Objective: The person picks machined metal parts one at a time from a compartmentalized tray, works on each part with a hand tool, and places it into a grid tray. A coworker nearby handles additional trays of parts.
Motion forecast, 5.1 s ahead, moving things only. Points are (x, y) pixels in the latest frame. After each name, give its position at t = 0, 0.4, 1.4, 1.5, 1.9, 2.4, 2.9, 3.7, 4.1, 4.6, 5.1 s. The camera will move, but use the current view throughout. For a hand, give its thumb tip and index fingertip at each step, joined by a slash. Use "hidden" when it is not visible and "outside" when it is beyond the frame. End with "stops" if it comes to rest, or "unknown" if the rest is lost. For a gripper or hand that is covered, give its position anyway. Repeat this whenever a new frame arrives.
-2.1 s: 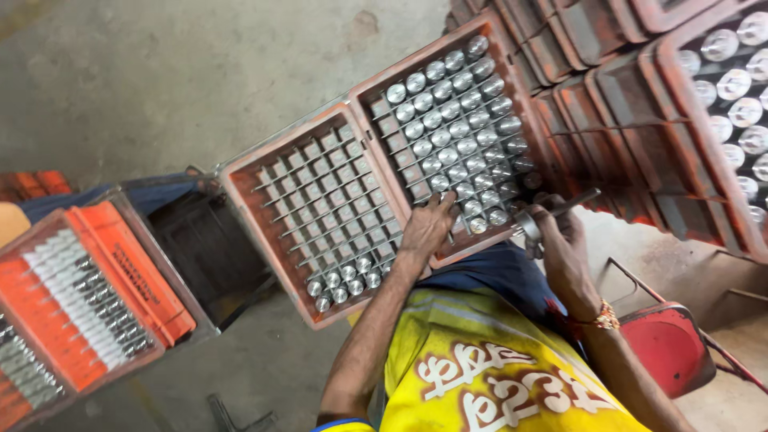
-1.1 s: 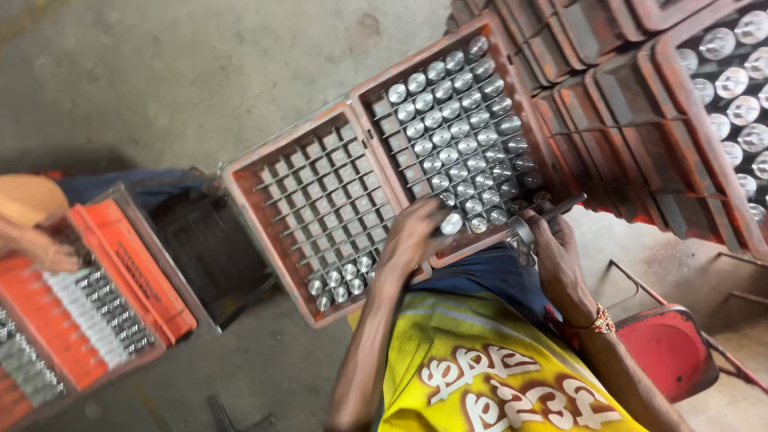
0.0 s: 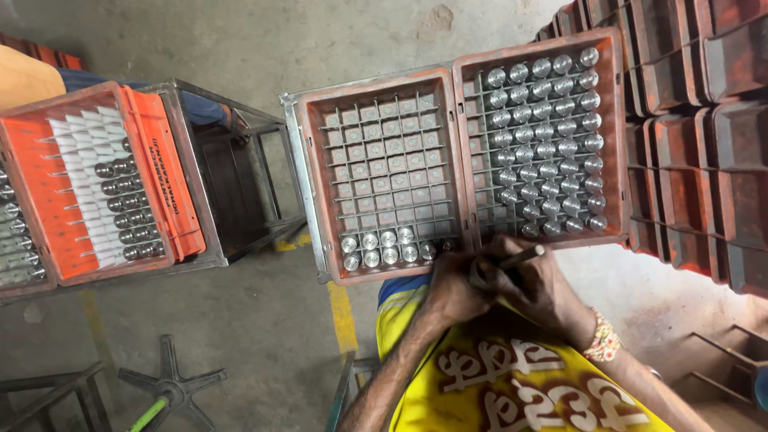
metal pin tool with long handle: (497, 268) (636, 207) (580, 238) (556, 240) (513, 248) (498, 263) (690, 211) (613, 237) (581, 240) (521, 246) (569, 224)
machined metal cylinder: (478, 276) (420, 233) (424, 236) stops
machined metal cylinder: (509, 196) (509, 196) (475, 236) (487, 245) (482, 265) (469, 284) (460, 271) hidden hidden (445, 235) (445, 235)
machined metal cylinder: (508, 178) (508, 178) (508, 178) (508, 178) (508, 178) (508, 178) (508, 178) (496, 183) (479, 239) (499, 259) (455, 260)
left hand: (506, 280)/(497, 272) (428, 243)/(414, 228) (513, 249)/(491, 234) (514, 246)/(487, 247) (503, 279)/(502, 261) (494, 308)/(488, 278) (488, 291)/(468, 252) (477, 185)/(489, 180) (515, 237)/(491, 235) (500, 260)/(494, 242) (458, 266)/(456, 250)
right hand: (487, 269)/(489, 260) (644, 194)/(636, 209) (586, 227)/(572, 239) (559, 228)/(551, 229) (505, 249)/(500, 236) (487, 255)/(486, 263) (685, 202)/(663, 208) (632, 224)/(604, 227) (586, 232)/(568, 239) (521, 238)/(521, 241) (582, 206)/(568, 213)

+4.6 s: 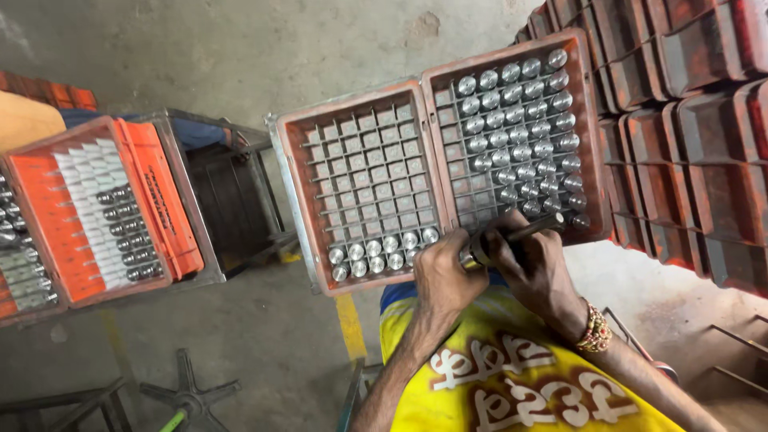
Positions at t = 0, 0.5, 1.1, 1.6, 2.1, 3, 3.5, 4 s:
metal pin tool with long handle: (494, 244) (540, 220) (601, 241) (575, 221) (554, 226) (540, 234) (491, 258) (634, 200)
machined metal cylinder: (470, 258) (436, 261) (431, 235) (428, 217) stops
machined metal cylinder: (482, 163) (482, 163) (482, 163) (482, 163) (476, 161) (457, 241) (472, 270) (407, 222)
left hand: (477, 259)/(469, 241) (442, 266)/(440, 250) (455, 206)/(456, 188) (440, 172)/(455, 156) (462, 156)/(472, 156) (486, 230)/(465, 240) (492, 270)/(492, 261) (407, 233)/(394, 212)
right hand: (493, 236)/(495, 239) (550, 201)/(539, 209) (623, 221)/(597, 230) (594, 213)/(578, 212) (566, 219)/(544, 222) (546, 222)/(532, 224) (485, 262)/(484, 248) (649, 185)/(634, 200)

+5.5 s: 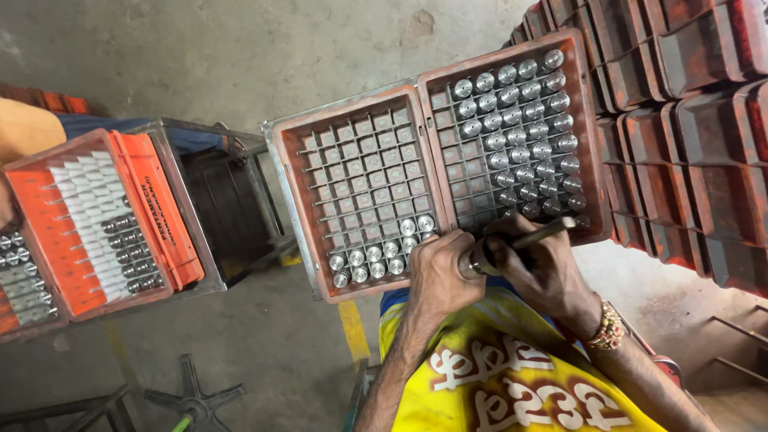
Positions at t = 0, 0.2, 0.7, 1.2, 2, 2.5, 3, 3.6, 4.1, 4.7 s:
metal pin tool with long handle: (498, 251) (489, 260) (616, 199) (578, 242) (548, 244) (513, 261) (647, 201) (589, 241) (602, 234) (505, 238)
machined metal cylinder: (470, 264) (472, 279) (386, 233) stops
machined metal cylinder: (472, 127) (472, 127) (472, 127) (468, 126) (504, 252) (493, 279) (392, 262) (369, 237) stops
machined metal cylinder: (467, 108) (467, 108) (467, 108) (467, 108) (467, 108) (467, 108) (467, 108) (467, 108) (456, 105) (464, 249)
left hand: (478, 259)/(470, 251) (488, 288)/(480, 276) (388, 245)/(368, 219) (445, 152)/(464, 123) (503, 241)/(488, 247) (508, 273)/(501, 268) (408, 267)/(387, 247) (424, 191)/(416, 177) (450, 128)/(455, 110) (478, 246)/(464, 246)
right hand: (496, 244)/(493, 237) (483, 258)/(482, 254) (628, 184)/(615, 198) (588, 231)/(573, 244) (553, 232)/(541, 222) (508, 258)/(505, 252) (644, 172)/(622, 191) (607, 225)/(591, 228) (621, 226)/(594, 235) (505, 229)/(500, 227)

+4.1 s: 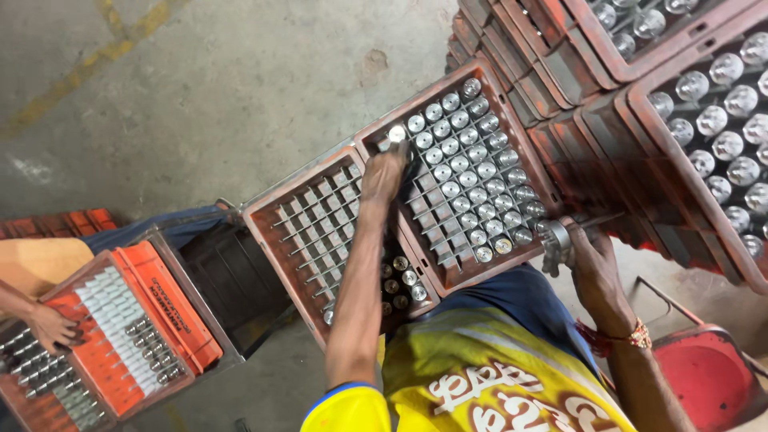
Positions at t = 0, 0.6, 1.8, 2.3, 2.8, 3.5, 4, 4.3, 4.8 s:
metal pin tool with long handle: (558, 235) (454, 270) (567, 177) (539, 229) (570, 228) (486, 238) (444, 290) (452, 285) (446, 317)
machined metal cylinder: (400, 146) (414, 292) (340, 295) stops
machined metal cylinder: (396, 133) (396, 133) (396, 133) (396, 133) (396, 131) (430, 278) (428, 315) (422, 325) (428, 361)
left hand: (405, 163)/(405, 147) (436, 280)/(423, 283) (351, 299)/(334, 287) (382, 221)/(369, 205) (392, 137)/(393, 126) (466, 273)/(450, 274) (455, 294)/(441, 289) (460, 319)/(443, 299) (457, 356)/(477, 320)
right hand: (572, 225)/(552, 238) (451, 262)/(448, 259) (595, 154)/(573, 181) (549, 213)/(533, 226) (580, 217)/(567, 222) (490, 224)/(486, 226) (435, 292)/(434, 287) (452, 272)/(446, 269) (459, 333)/(438, 315)

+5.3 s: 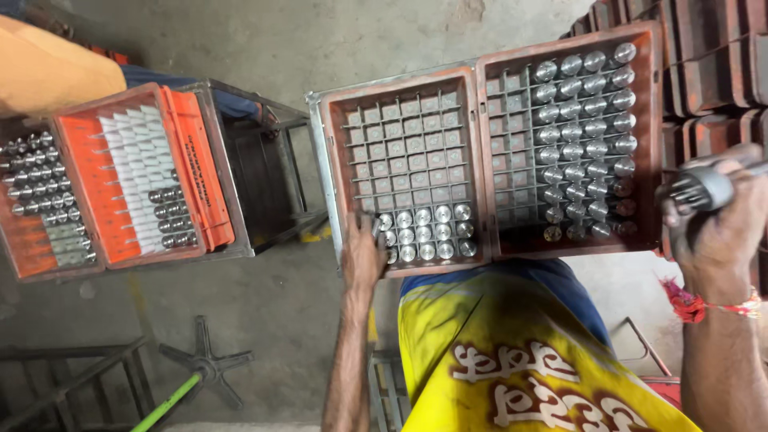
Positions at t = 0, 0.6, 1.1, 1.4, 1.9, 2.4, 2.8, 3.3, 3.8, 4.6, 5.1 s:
metal pin tool with long handle: (706, 188) (667, 258) (619, 261) (586, 264) (539, 266) (523, 261) (529, 257) (563, 252) (591, 253) (628, 254) (613, 252)
machined metal cylinder: (552, 233) (551, 233) (545, 248) (540, 262) (520, 275) (506, 273) (511, 268) (542, 268) (459, 262) (464, 193) (464, 193)
machined metal cylinder: (553, 214) (553, 214) (553, 214) (553, 214) (553, 214) (553, 214) (553, 214) (553, 214) (553, 214) (551, 212) (522, 243)
left hand: (381, 239)/(368, 215) (514, 239)/(529, 228) (523, 274)/(529, 245) (551, 262)/(527, 262) (539, 286)/(533, 279) (516, 283)/(508, 280) (516, 278)/(507, 263) (538, 288)/(532, 273) (476, 270)/(465, 251) (526, 223)/(540, 211) (512, 254)/(507, 225)
right hand: (736, 175)/(712, 190) (652, 258)/(653, 251) (636, 255)/(607, 260) (599, 248)/(589, 236) (536, 259)/(534, 256) (521, 249)/(517, 256) (529, 242)/(519, 251) (566, 248)/(550, 258) (753, 243)/(721, 243) (643, 258)/(619, 248) (630, 241)/(608, 255)

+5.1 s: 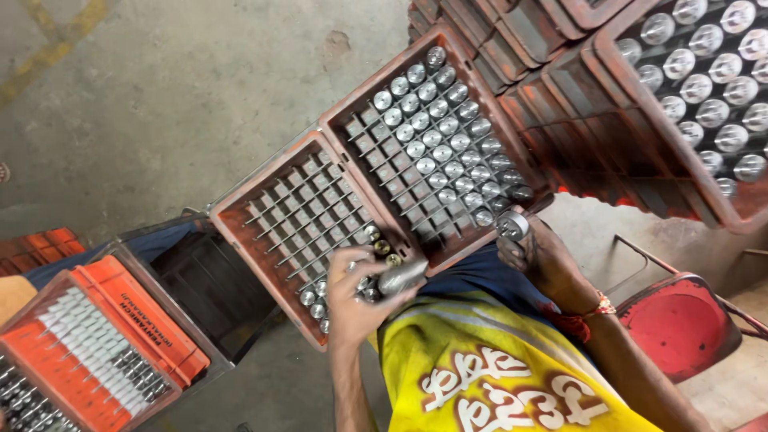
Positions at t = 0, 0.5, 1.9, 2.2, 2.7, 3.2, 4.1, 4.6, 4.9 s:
metal pin tool with long handle: (514, 224) (443, 266) (537, 219) (520, 218) (438, 261) (434, 276) (531, 216) (535, 206) (494, 204)
machined metal cylinder: (402, 277) (418, 287) (353, 242) stops
machined metal cylinder: (448, 196) hidden (445, 194) (384, 267) (409, 282) (410, 298) (339, 252) stops
machined metal cylinder: (438, 180) (438, 180) (438, 180) (438, 180) (438, 180) (438, 180) (438, 180) (424, 191) (375, 274)
left hand: (417, 278)/(398, 257) (431, 273)/(418, 261) (430, 198)/(447, 182) (408, 272)/(396, 249) (421, 269)/(410, 264) (436, 292)/(429, 283) (400, 223)/(389, 207) (422, 196)/(413, 180) (409, 246)/(396, 263)
right hand: (523, 208)/(510, 229) (440, 256)/(434, 256) (546, 200)/(529, 219) (523, 201)/(512, 226) (436, 250)/(432, 250) (434, 271)/(436, 278) (540, 201)/(524, 215) (546, 186)/(527, 202) (491, 191)/(487, 201)

